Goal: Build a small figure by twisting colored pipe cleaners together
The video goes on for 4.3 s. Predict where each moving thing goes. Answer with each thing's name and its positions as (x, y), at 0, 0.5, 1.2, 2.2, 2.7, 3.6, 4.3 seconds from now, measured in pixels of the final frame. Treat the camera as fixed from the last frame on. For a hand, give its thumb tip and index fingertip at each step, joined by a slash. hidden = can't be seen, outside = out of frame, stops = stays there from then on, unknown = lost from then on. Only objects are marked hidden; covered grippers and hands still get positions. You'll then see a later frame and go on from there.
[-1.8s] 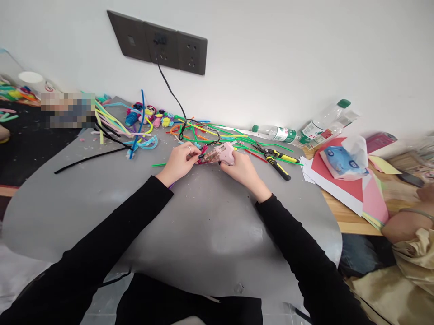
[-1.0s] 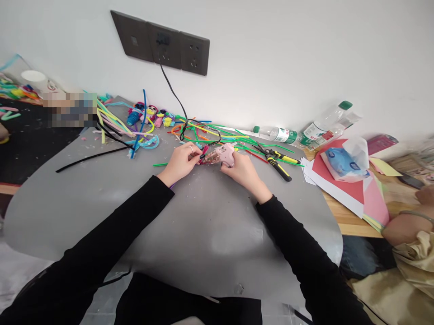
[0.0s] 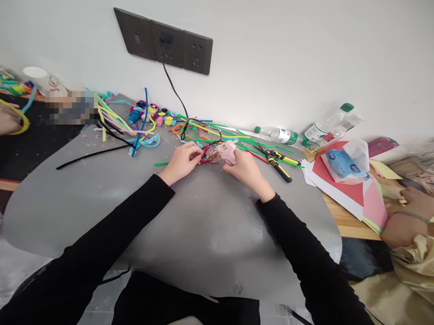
pink hot glue gun: (224, 153) (225, 152) (228, 151) (234, 151) (237, 150) (240, 150) (243, 144)
right hand: (227, 165)/(229, 161) (227, 165)/(229, 161) (230, 164)/(233, 160) (237, 165)/(239, 161) (239, 164)/(241, 161) (242, 163)/(244, 160) (245, 158)/(247, 156)

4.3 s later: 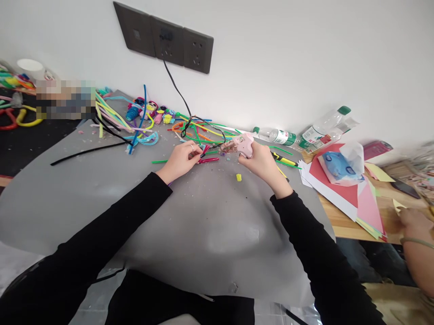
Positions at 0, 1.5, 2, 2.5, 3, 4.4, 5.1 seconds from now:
pink hot glue gun: (241, 144) (227, 151) (230, 150) (230, 150) (230, 149) (138, 118) (136, 128)
folded magenta pipe cleaner: (205, 158) (203, 158) (204, 158) (204, 158) (205, 158) (213, 164) (213, 164)
left hand: (202, 154)/(202, 157) (200, 155)/(201, 157) (200, 154)/(201, 157) (200, 154)/(201, 157) (200, 154)/(201, 157) (205, 161)/(209, 165) (207, 161)/(210, 165)
right hand: (243, 158)/(245, 156) (230, 164)/(232, 159) (234, 163)/(236, 160) (235, 162)/(236, 158) (236, 160)/(236, 154) (161, 125)/(141, 114) (185, 115)/(170, 116)

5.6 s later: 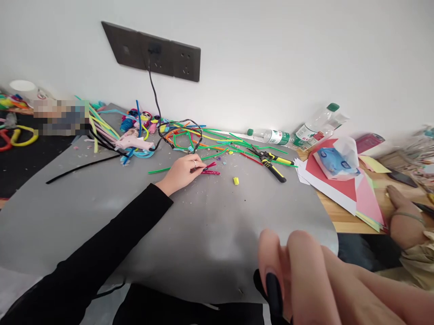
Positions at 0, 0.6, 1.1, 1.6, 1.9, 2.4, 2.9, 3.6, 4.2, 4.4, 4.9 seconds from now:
folded magenta pipe cleaner: (210, 170) (213, 168) (203, 141) (215, 153) (221, 158) (215, 152) (217, 157) (219, 161) (216, 154) (215, 153) (223, 162)
left hand: (203, 167)/(207, 169) (209, 163)/(212, 167) (197, 138)/(200, 140) unknown

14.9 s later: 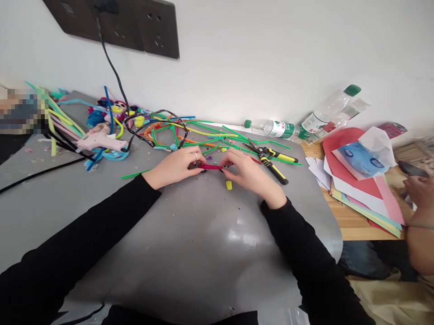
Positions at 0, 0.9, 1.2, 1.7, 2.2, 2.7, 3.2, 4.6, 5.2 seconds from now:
folded magenta pipe cleaner: (212, 167) (212, 166) (212, 166) (213, 167) (213, 164) (212, 158) stops
left hand: (203, 168)/(203, 167) (204, 166)/(206, 166) (205, 167)/(207, 167) (206, 167)/(207, 170) (205, 162)/(211, 158) (202, 156)/(206, 157) (203, 156)/(204, 158) stops
right hand: (226, 169)/(223, 171) (218, 168)/(218, 170) (218, 169)/(218, 171) (218, 170)/(214, 168) (219, 167)/(215, 165) (223, 162)/(221, 160) (225, 163)/(221, 160) (224, 160)/(222, 163) (221, 164)/(221, 166)

